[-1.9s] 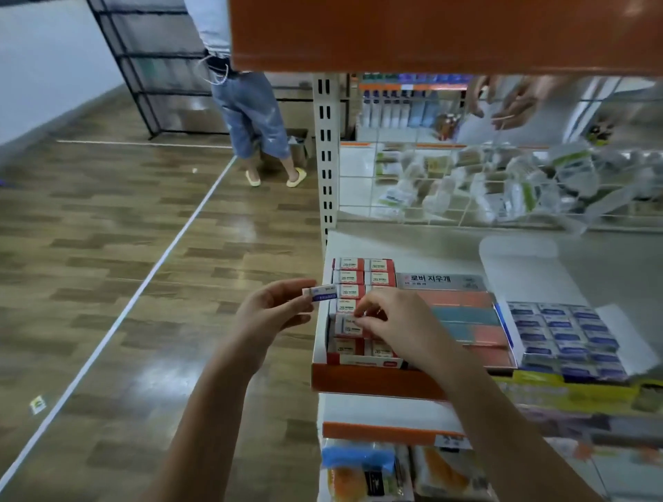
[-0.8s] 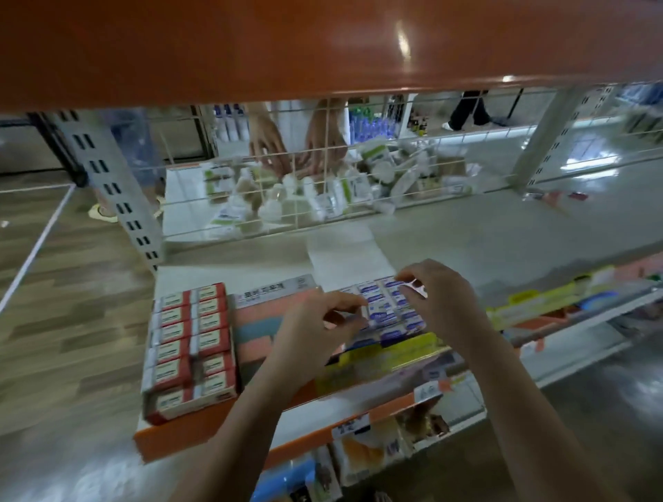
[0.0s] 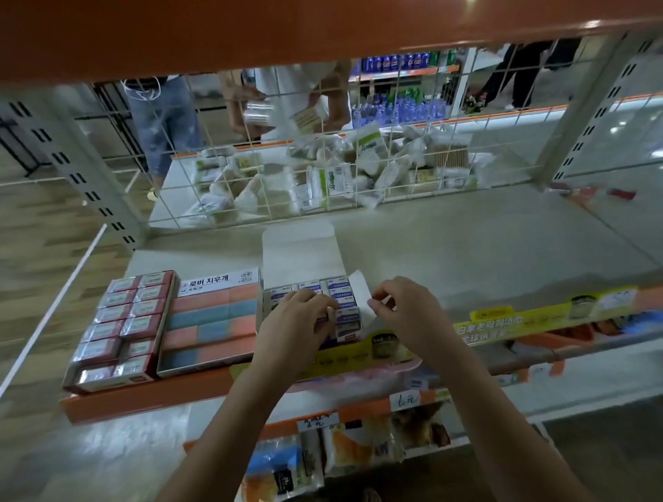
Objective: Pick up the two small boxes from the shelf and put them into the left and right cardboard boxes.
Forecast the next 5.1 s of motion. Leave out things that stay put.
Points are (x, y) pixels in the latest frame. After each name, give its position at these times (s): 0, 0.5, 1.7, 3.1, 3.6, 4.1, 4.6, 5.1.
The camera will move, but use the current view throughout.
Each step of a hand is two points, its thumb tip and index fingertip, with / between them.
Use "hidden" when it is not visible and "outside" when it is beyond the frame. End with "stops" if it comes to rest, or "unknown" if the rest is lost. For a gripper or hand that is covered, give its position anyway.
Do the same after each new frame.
salmon pink eraser: (585, 194) (585, 194) (595, 199) outside (539, 366) (289, 473) (90, 374) (71, 345)
red and white boxed eraser: (621, 194) (621, 194) (635, 190) outside (558, 331) (322, 403) (143, 338) (131, 344)
left hand: (335, 311)/(337, 299) (380, 278)/(375, 272) (585, 199)/(583, 193) (662, 224)/(662, 244) (522, 360)/(549, 391) (271, 480)/(295, 477) (81, 374)/(92, 372) (64, 343)/(72, 341)
right hand: (368, 297)/(373, 298) (406, 288)/(406, 286) (645, 205)/(645, 191) outside (569, 339)/(557, 319) (342, 412)/(323, 384) (146, 340)/(135, 316) (130, 346)/(133, 321)

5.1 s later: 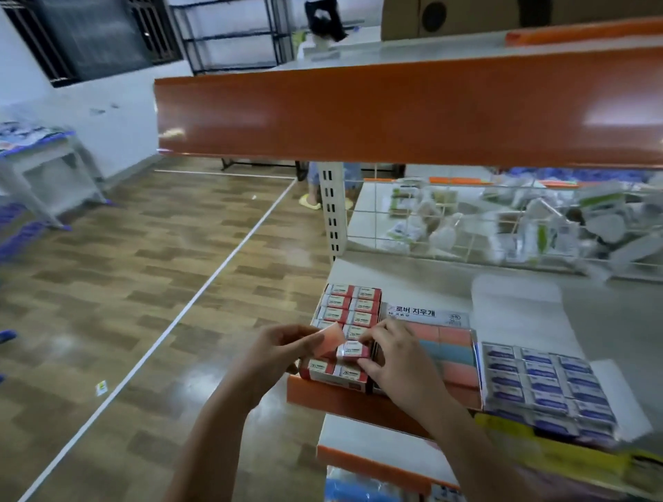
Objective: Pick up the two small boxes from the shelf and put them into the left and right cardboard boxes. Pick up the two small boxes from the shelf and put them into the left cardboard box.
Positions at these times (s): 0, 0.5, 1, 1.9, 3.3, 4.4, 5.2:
salmon pink eraser: (327, 340) (359, 340) hidden hidden hidden hidden hidden
red and white boxed eraser: (287, 269) hidden hidden hidden hidden outside outside
red and white boxed eraser: (309, 265) hidden hidden hidden hidden outside outside
left hand: (320, 335)/(329, 336) (356, 334)/(361, 331) (454, 372)/(455, 363) (482, 338)/(480, 333) outside outside outside
right hand: (352, 352)/(354, 330) (380, 343)/(385, 323) (488, 361)/(488, 353) (503, 358)/(502, 343) outside outside outside

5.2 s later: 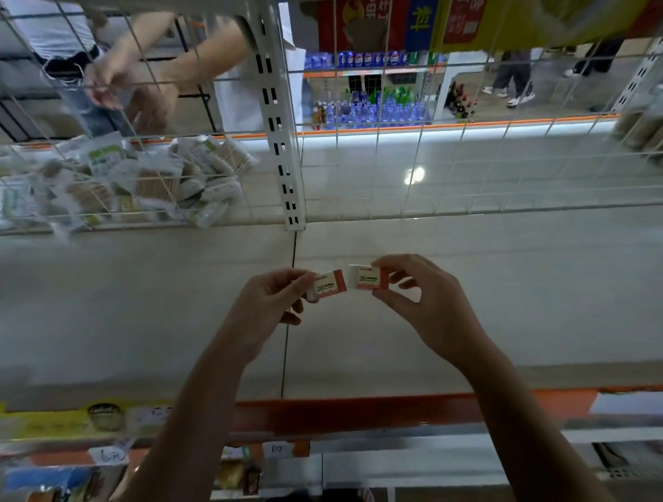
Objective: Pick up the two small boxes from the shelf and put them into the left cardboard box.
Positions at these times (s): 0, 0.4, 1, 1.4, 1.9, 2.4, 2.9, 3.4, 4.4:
red and white boxed eraser: (327, 285) (336, 294) (340, 299) (266, 330) outside outside outside outside outside
red and white boxed eraser: (369, 277) (377, 286) (379, 296) (309, 323) outside outside outside outside outside
left hand: (312, 276)/(322, 277) (319, 292)/(333, 285) (337, 309)/(337, 289) (262, 343)/(260, 319) outside outside outside outside outside
right hand: (374, 291)/(372, 264) (382, 301)/(381, 276) (384, 309)/(383, 285) (318, 334)/(308, 309) outside outside outside outside outside

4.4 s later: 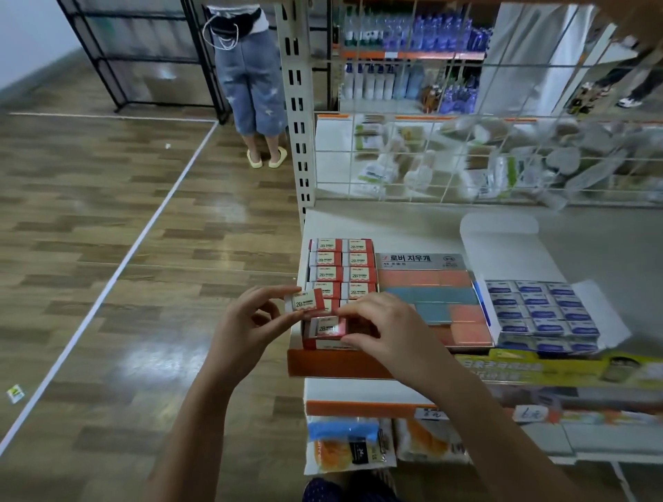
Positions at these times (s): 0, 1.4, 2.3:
red and white boxed eraser: (305, 301) (340, 324) hidden
red and white boxed eraser: (328, 327) (365, 330) (365, 330)
left hand: (299, 314)/(299, 287) (348, 328)/(348, 296) (360, 325)/(353, 316)
right hand: (336, 332)/(328, 301) (381, 318)/(377, 300) (379, 317)/(376, 300)

